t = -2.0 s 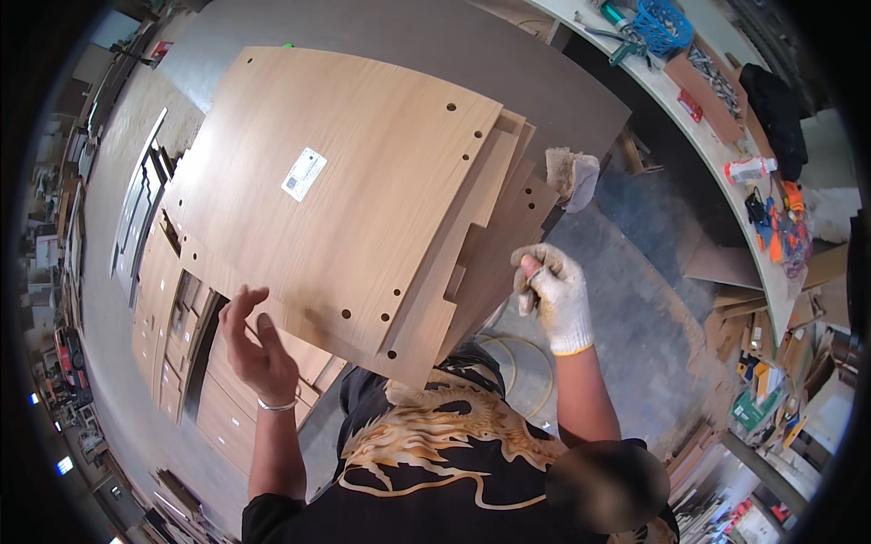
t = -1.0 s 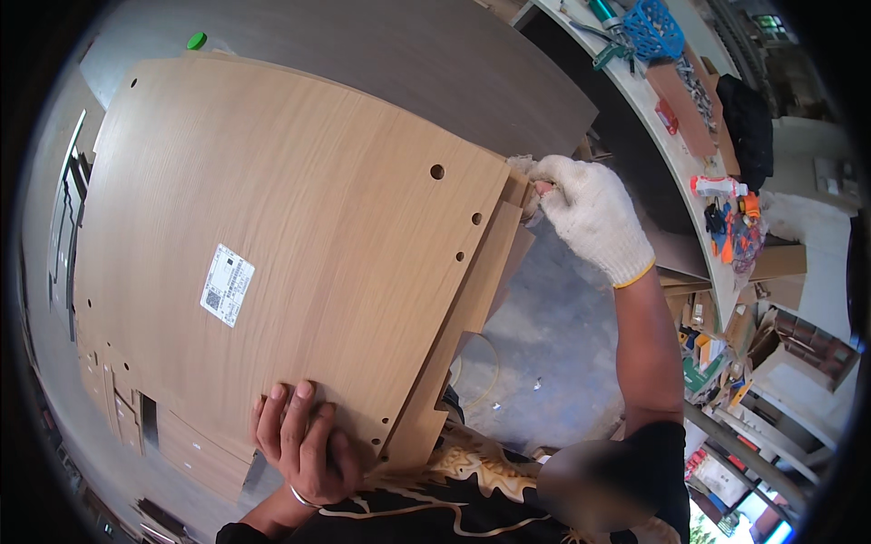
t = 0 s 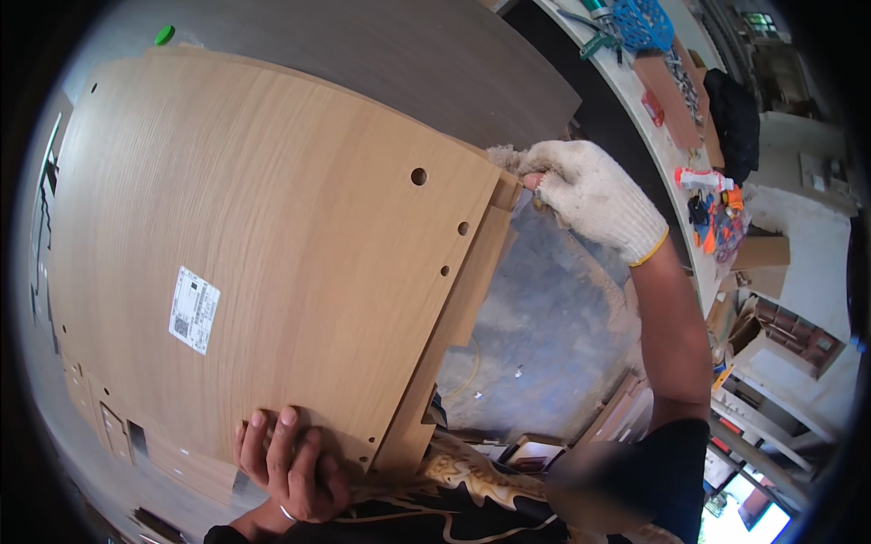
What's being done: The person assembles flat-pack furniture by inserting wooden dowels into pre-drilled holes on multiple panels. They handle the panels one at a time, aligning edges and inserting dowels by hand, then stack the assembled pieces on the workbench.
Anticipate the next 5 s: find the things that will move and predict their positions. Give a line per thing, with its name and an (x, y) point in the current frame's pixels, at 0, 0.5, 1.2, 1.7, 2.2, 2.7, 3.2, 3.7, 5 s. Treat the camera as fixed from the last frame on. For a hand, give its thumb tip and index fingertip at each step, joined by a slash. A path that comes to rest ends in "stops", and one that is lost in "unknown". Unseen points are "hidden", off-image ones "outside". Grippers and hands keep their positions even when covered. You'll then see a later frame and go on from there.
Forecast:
small wadded cloth: (542, 204) (541, 204) (539, 204) (517, 260) (499, 301) (467, 304) hidden hidden hidden
left hand: (315, 462)/(303, 434) (318, 463)/(306, 436) (309, 463)/(296, 433) (303, 464)/(293, 430) (292, 454)/(281, 419) (309, 443)/(283, 391) (318, 445)/(285, 395) stops
right hand: (541, 181)/(529, 177) (535, 178)/(535, 175) (530, 177)/(521, 180) (518, 180)/(521, 176) (501, 266)/(493, 258) (474, 274)/(466, 262) (481, 202)/(471, 188) (477, 212)/(483, 208) (478, 198)/(481, 198)

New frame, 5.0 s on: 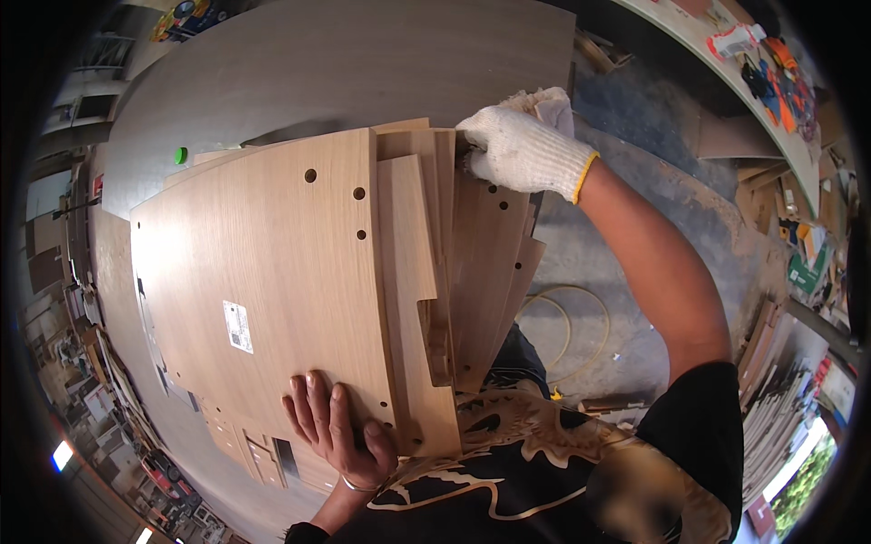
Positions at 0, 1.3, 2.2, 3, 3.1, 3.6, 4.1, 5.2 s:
small wadded cloth: hidden (505, 202) hidden hidden hidden hidden (577, 290) (528, 403)
left hand: (365, 422)/(334, 380) (360, 424)/(324, 385) (361, 441)/(319, 400) (363, 448)/(325, 405) (363, 447)/(327, 404) (366, 438)/(329, 398) (337, 417)/(322, 383) (233, 354)/(224, 328)
right hand: (472, 158)/(480, 156) (478, 170)/(463, 166) (465, 168)/(457, 164) (503, 168)/(496, 163) (506, 169)/(497, 163) (504, 153)/(498, 154) (594, 252)/(581, 256) (556, 383)/(540, 384)

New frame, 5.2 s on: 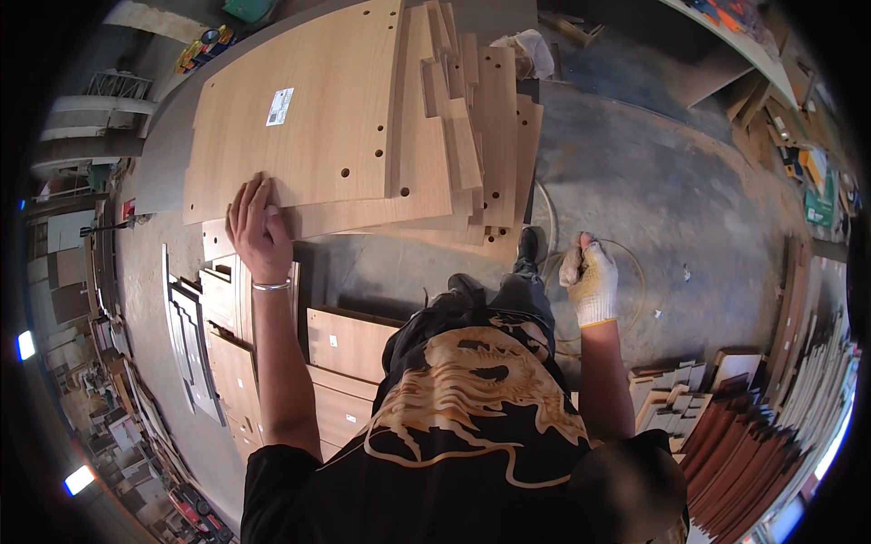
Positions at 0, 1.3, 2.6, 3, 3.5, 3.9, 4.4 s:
small wadded cloth: (570, 268) (523, 89) (608, 214) (396, 97) (201, 227) (210, 269) (216, 240)
left hand: (264, 204)/(261, 178) (168, 220)/(197, 201) (246, 215)/(237, 176) (231, 240)/(235, 225) (241, 251)/(255, 248) (224, 236)/(244, 238) (225, 240)/(236, 234)
right hand: (591, 233)/(575, 241) (548, 37)/(533, 53) (650, 183)/(634, 179) (398, 43)/(400, 68) (193, 219)/(198, 218) (206, 262)/(209, 260) (204, 233)/(211, 230)

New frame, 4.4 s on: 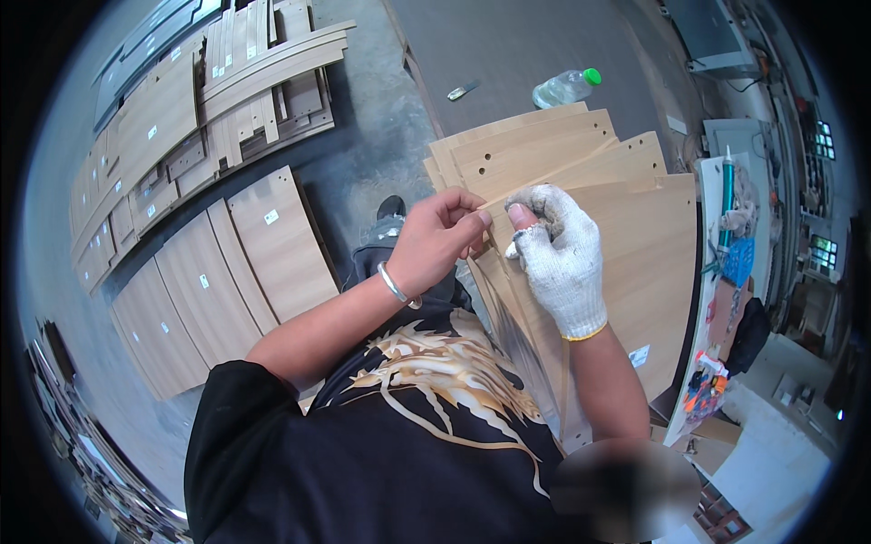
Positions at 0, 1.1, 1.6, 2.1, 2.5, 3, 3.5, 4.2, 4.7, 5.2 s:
small wadded cloth: (514, 250) hidden hidden hidden (528, 268) (526, 325) (522, 327) (655, 273) (665, 195) hidden
left hand: (481, 209)/(490, 222) (500, 245)/(517, 243) (495, 253)/(513, 255) (491, 272)/(519, 263) (478, 278)/(512, 265) (513, 261)/(491, 272) (495, 280)/(476, 276) (563, 244)/(560, 191) (612, 233)/(625, 176) (554, 140)/(559, 140)
right hand: (514, 210)/(513, 211) (512, 225)/(507, 204) (521, 222)/(518, 207) (520, 240)/(511, 221) (536, 243)/(527, 223) (547, 296)/(543, 289) (550, 310)/(538, 306) (691, 269)/(662, 258) (679, 173)/(663, 172) (643, 137)/(635, 136)

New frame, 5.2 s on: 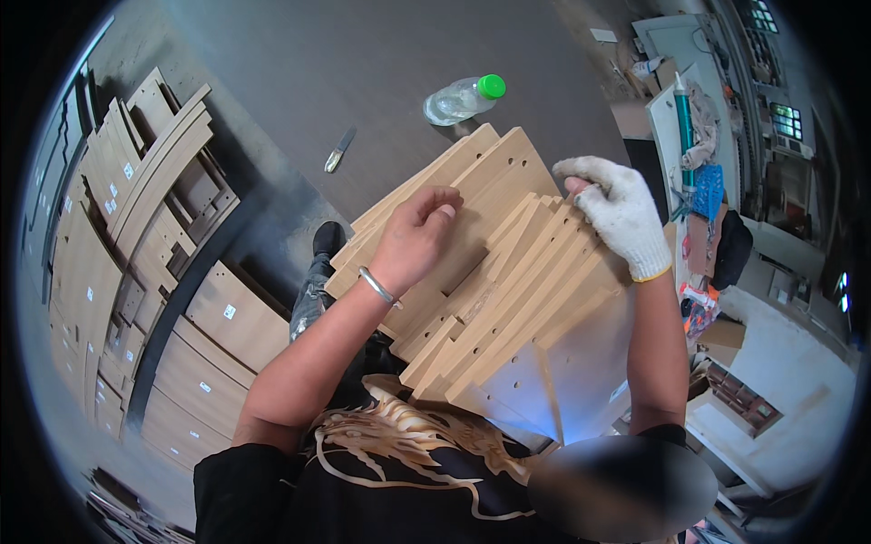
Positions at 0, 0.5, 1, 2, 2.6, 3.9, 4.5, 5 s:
left hand: (458, 216)/(466, 202) (498, 245)/(502, 238) (489, 238)/(499, 234) (490, 246)/(504, 244) (492, 249)/(506, 248) (482, 243)/(493, 240) (489, 245)/(500, 243) (492, 245)/(505, 245)
right hand: (575, 181)/(563, 174) (553, 201)/(554, 195) (554, 202)/(556, 197) (554, 203)/(557, 203) (555, 206)/(556, 207) (551, 199)/(549, 195) (552, 201)/(556, 197) (549, 203)/(559, 202)

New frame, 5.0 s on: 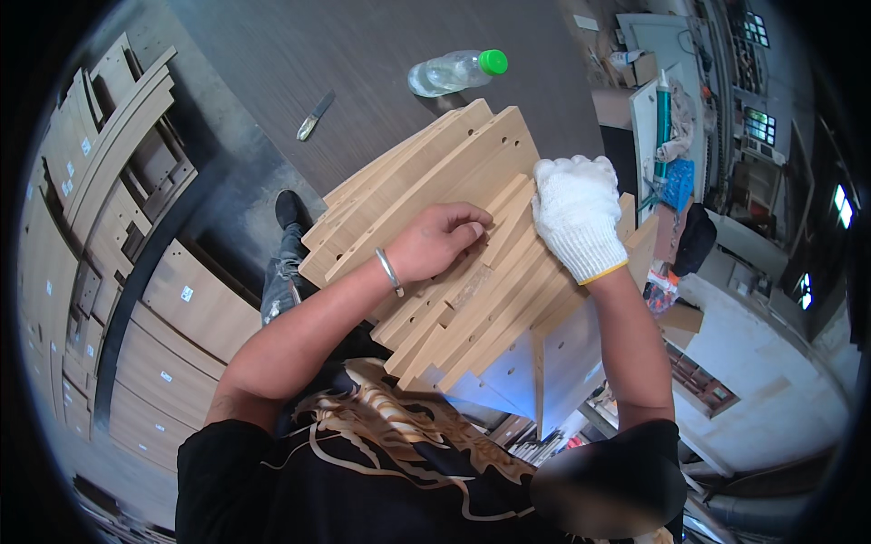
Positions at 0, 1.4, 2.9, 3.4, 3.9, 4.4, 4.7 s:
small wadded cloth: hidden (628, 241) (544, 255) (527, 287) (512, 240) stops
left hand: (481, 227)/(492, 227) (485, 203)/(487, 208) (461, 347)/(458, 294) (458, 361)/(452, 323) (430, 279)/(438, 246) (472, 281)/(483, 225) (485, 293)/(486, 225)
right hand: (542, 189)/(551, 188) (618, 251)/(622, 213) (537, 263)/(540, 245) (518, 298)/(523, 280) (511, 245)/(498, 226) (511, 243)/(499, 230) (512, 248)/(502, 235)

